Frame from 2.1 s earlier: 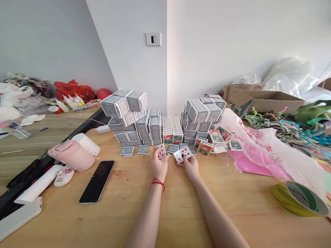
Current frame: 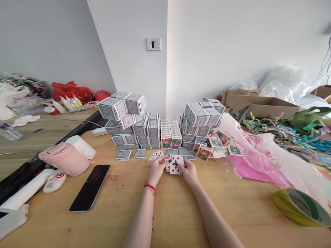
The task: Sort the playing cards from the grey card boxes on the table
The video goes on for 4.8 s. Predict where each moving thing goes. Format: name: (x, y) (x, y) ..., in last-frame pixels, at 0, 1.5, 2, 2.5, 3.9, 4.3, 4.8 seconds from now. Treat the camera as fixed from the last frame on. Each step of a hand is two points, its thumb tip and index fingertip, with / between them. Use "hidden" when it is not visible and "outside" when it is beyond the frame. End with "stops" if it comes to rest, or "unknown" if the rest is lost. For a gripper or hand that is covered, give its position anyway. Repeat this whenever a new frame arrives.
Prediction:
red diamonds playing card: (173, 165) (174, 164) (174, 164) (179, 164) stops
left hand: (170, 162)/(171, 159) (171, 161)/(166, 169) (171, 160)/(167, 169) (170, 164)/(172, 164) (176, 163)/(174, 165) (175, 163)/(172, 167) (172, 162)/(171, 169)

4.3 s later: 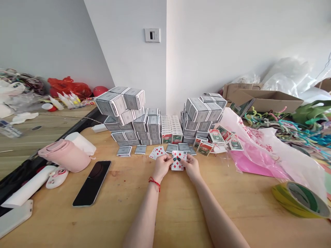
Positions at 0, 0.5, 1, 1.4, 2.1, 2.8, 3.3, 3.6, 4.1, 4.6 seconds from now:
ten of diamonds playing card: (177, 161) (177, 161) (176, 160) (176, 161) (176, 160) (175, 156) (179, 153) (179, 154) (180, 158) (176, 155)
left hand: (176, 159)/(173, 162) (172, 157)/(172, 164) (170, 155)/(173, 156) (171, 156)/(172, 159) (173, 156)/(171, 166) (172, 156)/(172, 161) (177, 160)/(178, 165) (176, 161)/(178, 164) (176, 162)/(180, 161) (172, 160)/(173, 165)

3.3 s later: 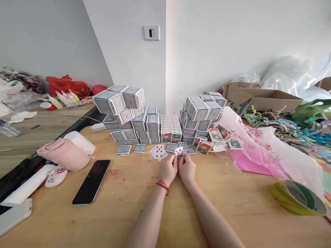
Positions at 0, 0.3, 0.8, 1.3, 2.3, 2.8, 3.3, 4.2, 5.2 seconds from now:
red diamonds playing card: (179, 153) (179, 154) (180, 157) (177, 154) (177, 154) (176, 154) (174, 156) (170, 162) (173, 158)
ten of diamonds playing card: (178, 152) (179, 153) (179, 157) (175, 154) (175, 154) (173, 154) (173, 156) (170, 162) (173, 158)
left hand: (176, 159)/(177, 164) (175, 159)/(177, 163) (176, 160)/(179, 160) (171, 158)/(172, 164) (173, 159)/(174, 166) (171, 157)/(168, 164) (172, 157)/(168, 166) (170, 153)/(171, 156) (168, 155)/(169, 149)
right hand: (183, 157)/(181, 154) (182, 156)/(180, 154) (183, 154)/(181, 158) (180, 156)/(177, 155) (181, 158)/(178, 153) (182, 153)/(179, 154) (179, 157)/(178, 159) (171, 162)/(169, 163) (179, 158)/(179, 149)

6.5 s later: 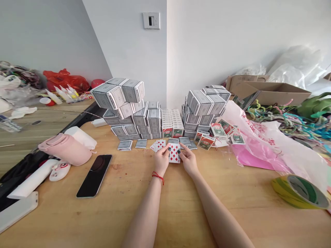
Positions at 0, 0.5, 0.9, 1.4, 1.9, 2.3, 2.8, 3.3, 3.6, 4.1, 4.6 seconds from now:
left hand: (169, 150)/(169, 144) (171, 150)/(170, 146) (172, 151)/(173, 149) (171, 152)/(174, 150) (171, 153)/(175, 154) (170, 150)/(171, 145) (172, 150)/(173, 150) stops
right hand: (179, 153)/(180, 144) (180, 151)/(179, 150) (181, 152)/(179, 149) (181, 152)/(180, 150) (182, 149)/(181, 153) (178, 152)/(178, 155) (175, 154)/(176, 156) (173, 155)/(175, 159) (175, 155)/(175, 156) (179, 152)/(179, 152) (179, 153)/(177, 154)

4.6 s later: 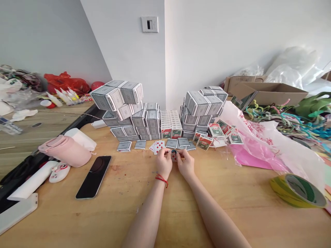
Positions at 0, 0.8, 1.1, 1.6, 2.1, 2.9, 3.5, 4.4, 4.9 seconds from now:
left hand: (170, 152)/(171, 152) (173, 152)/(175, 153) (175, 152)/(175, 153) (176, 152)/(174, 153) (175, 152)/(175, 153) (176, 152)/(175, 155) (170, 149)/(169, 148) (176, 154)/(176, 153) (177, 154)/(176, 147)
right hand: (178, 154)/(176, 154) (179, 154)/(177, 155) (181, 153)/(177, 153) (181, 154)/(176, 153) (180, 153)/(179, 153) (180, 153)/(180, 153) (176, 153)/(177, 153) (182, 150)/(183, 148) (183, 150)/(182, 149)

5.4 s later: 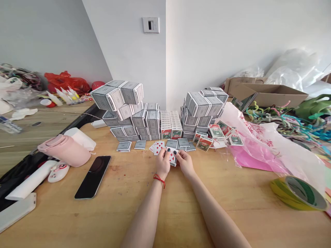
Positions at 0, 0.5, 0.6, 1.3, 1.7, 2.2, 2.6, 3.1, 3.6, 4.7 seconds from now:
left hand: (170, 151)/(171, 154) (167, 152)/(169, 152) (167, 152)/(169, 153) (168, 153)/(171, 151) (167, 153)/(171, 152) (169, 152)/(171, 153) (170, 152)/(171, 151) (171, 151)/(171, 147) (171, 152)/(171, 153) (173, 152)/(173, 154)

